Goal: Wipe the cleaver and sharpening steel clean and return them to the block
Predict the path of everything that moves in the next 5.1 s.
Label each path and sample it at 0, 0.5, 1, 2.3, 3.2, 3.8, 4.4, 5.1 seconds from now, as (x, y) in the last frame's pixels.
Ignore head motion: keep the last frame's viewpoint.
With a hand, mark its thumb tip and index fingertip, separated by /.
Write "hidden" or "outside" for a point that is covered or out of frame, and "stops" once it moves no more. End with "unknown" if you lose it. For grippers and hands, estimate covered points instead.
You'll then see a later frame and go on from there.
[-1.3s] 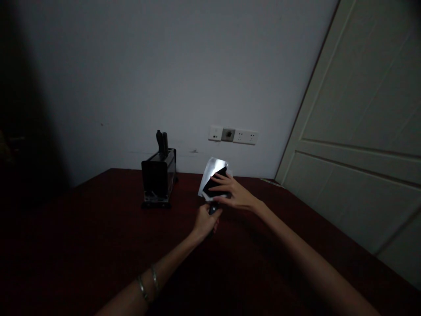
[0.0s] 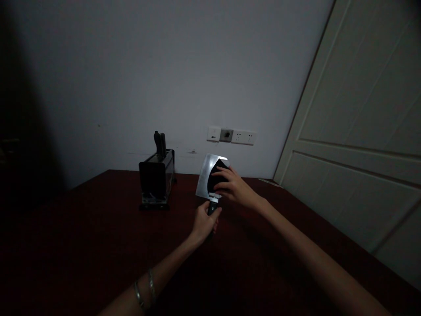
cleaver with hole in blade: (210, 185) (210, 184) (210, 183) (211, 182) (206, 180) (208, 183) (210, 182) (212, 172)
black and white cloth: (219, 177) (217, 183) (219, 182) (218, 181) (222, 183) (233, 206) (230, 210) (230, 210)
left hand: (222, 208)/(217, 211) (222, 208)/(217, 211) (222, 208)/(216, 211) (221, 207)/(216, 211) (219, 203)/(213, 207) (220, 204)/(213, 209) (220, 203)/(215, 208) (221, 175)/(225, 181)
right hand: (219, 193)/(214, 192) (215, 199)/(209, 186) (216, 200)/(211, 188) (215, 198)/(211, 190) (223, 193)/(217, 191) (232, 205)/(227, 202) (223, 216)/(220, 203) (224, 212)/(216, 190)

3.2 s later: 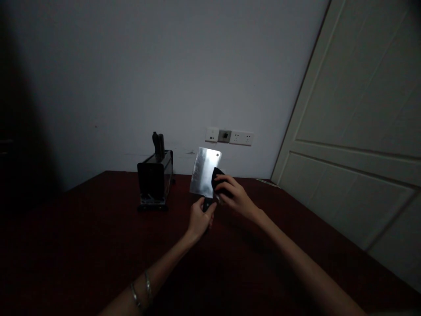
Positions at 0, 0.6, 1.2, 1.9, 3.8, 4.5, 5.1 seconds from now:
cleaver with hole in blade: (205, 181) (207, 183) (209, 183) (211, 172) (218, 165) (182, 123) (140, 107)
black and white cloth: (220, 183) (231, 206) (229, 210) stops
left hand: (218, 203)/(212, 208) (218, 204)/(212, 209) (219, 203)/(214, 208) (220, 175)/(223, 182) (229, 143)/(231, 137) (188, 87)/(190, 94) (142, 73)/(143, 79)
right hand: (222, 193)/(215, 192) (231, 205)/(226, 202) (222, 216)/(219, 204) (223, 212)/(215, 190) (223, 124)/(217, 129) (213, 137)/(203, 141) (193, 194)/(192, 191)

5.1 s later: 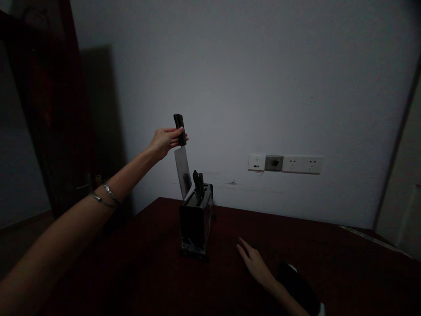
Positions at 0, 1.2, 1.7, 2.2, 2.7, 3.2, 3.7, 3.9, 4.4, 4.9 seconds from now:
cleaver with hole in blade: (182, 158) (186, 166) (186, 168) (187, 168) (188, 169) (188, 174) (188, 177) (189, 179) (188, 182) (190, 183)
left hand: (184, 129)/(185, 132) (189, 143)/(190, 145) (190, 145)/(191, 146) (191, 146)/(192, 147) (193, 147)/(194, 147) (193, 151)/(194, 152) (192, 160)/(193, 161) (192, 163)/(193, 164) (192, 170)/(193, 170) (193, 177)/(195, 176)

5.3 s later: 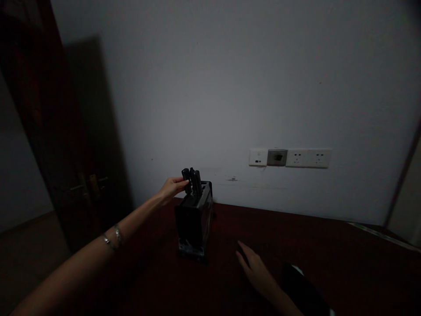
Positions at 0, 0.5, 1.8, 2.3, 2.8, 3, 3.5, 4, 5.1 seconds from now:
long plain-bladed cleaver: (198, 183) (198, 183) (198, 183) (198, 183) (198, 183) (197, 183) (198, 183) (197, 181) (195, 154)
left hand: (190, 182)/(192, 181) (190, 184)/(193, 183) (176, 218)/(178, 216) unknown
right hand: (238, 255)/(238, 243) (238, 255)/(237, 243) (236, 258)/(236, 245) (233, 244)/(232, 234) (196, 187)/(201, 176) (193, 190)/(195, 181) (193, 190)/(195, 187) (193, 181)/(196, 179) (187, 134)/(195, 134)

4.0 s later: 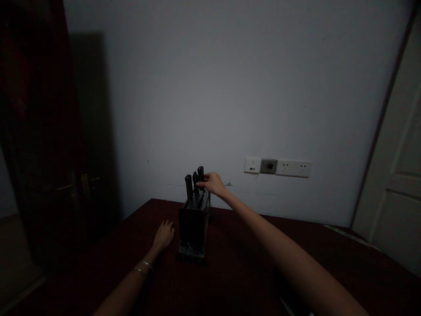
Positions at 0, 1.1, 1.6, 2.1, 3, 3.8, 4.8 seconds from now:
long plain-bladed cleaver: (201, 184) (203, 159) (234, 161) (268, 203) (291, 246) (275, 240) (291, 237)
left hand: (173, 228)/(173, 223) (173, 228)/(174, 223) (167, 223)/(169, 222) (167, 266)/(166, 266) (299, 271)/(318, 299) outside/(301, 305) (298, 303)/(300, 288)
right hand: (197, 184)/(200, 183) (200, 140)/(205, 141) (228, 141)/(232, 141) (265, 188)/(260, 180) (302, 270)/(286, 251) (287, 238)/(264, 256) (311, 245)/(315, 276)

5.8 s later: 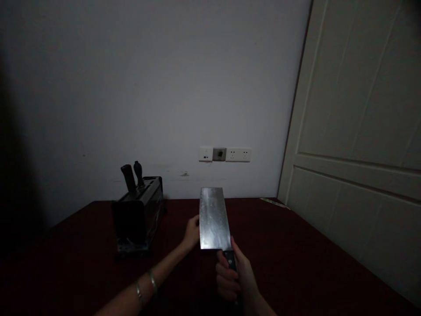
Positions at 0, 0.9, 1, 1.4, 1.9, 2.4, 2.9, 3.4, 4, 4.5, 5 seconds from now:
black and white cloth: hidden (219, 220) (218, 220) (220, 214) (220, 214) (221, 214) (219, 211) (215, 211) (208, 208) (212, 205) (214, 206)
long plain-bladed cleaver: (216, 233) (217, 239) (217, 239) (218, 238) (218, 239) (219, 239) (218, 240) (212, 245) (206, 251) (212, 246) (213, 244)
right hand: (230, 239)/(227, 265) (227, 244)/(223, 271) (227, 244)/(223, 272) (228, 244)/(225, 272) (228, 246)/(225, 275) (228, 243)/(225, 275) (229, 245)/(225, 276) (224, 248)/(222, 284) (222, 249)/(217, 288) (225, 248)/(222, 284) (227, 249)/(223, 283)

